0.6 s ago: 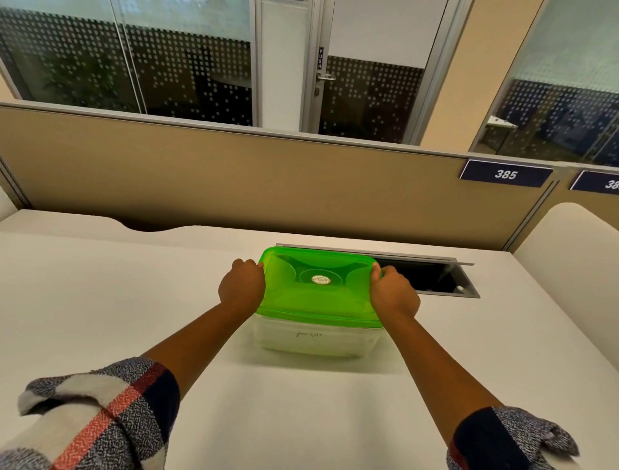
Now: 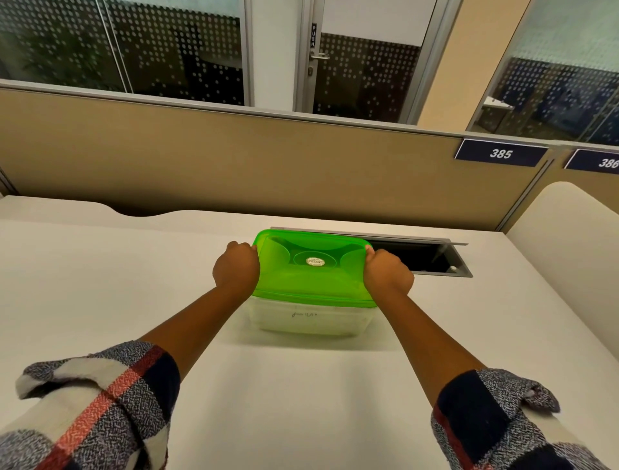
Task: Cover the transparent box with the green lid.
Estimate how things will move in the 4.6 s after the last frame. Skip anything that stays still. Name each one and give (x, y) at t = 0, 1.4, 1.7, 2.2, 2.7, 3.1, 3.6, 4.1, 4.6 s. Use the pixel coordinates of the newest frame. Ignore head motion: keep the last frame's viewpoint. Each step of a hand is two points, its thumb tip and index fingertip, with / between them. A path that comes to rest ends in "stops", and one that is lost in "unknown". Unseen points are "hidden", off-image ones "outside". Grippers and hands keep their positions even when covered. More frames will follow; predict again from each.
green plastic lid: (313, 268) (312, 271) (313, 272) (314, 275) (313, 276) (314, 280) (315, 282) (314, 277) (315, 277)
left hand: (249, 243)/(244, 256) (244, 254)/(239, 272) (246, 259)/(239, 275) (285, 230)/(267, 231) (292, 233)/(267, 231) (273, 225)/(264, 234) (268, 226)/(262, 243) (277, 217)/(267, 218) (286, 331)/(277, 300)
right hand: (373, 244)/(378, 260) (384, 265)/(382, 284) (374, 258)/(381, 268) (338, 235)/(351, 237) (336, 238)/(353, 239) (348, 228)/(354, 240) (352, 230)/(356, 242) (344, 224)/(350, 226) (324, 341)/(336, 307)

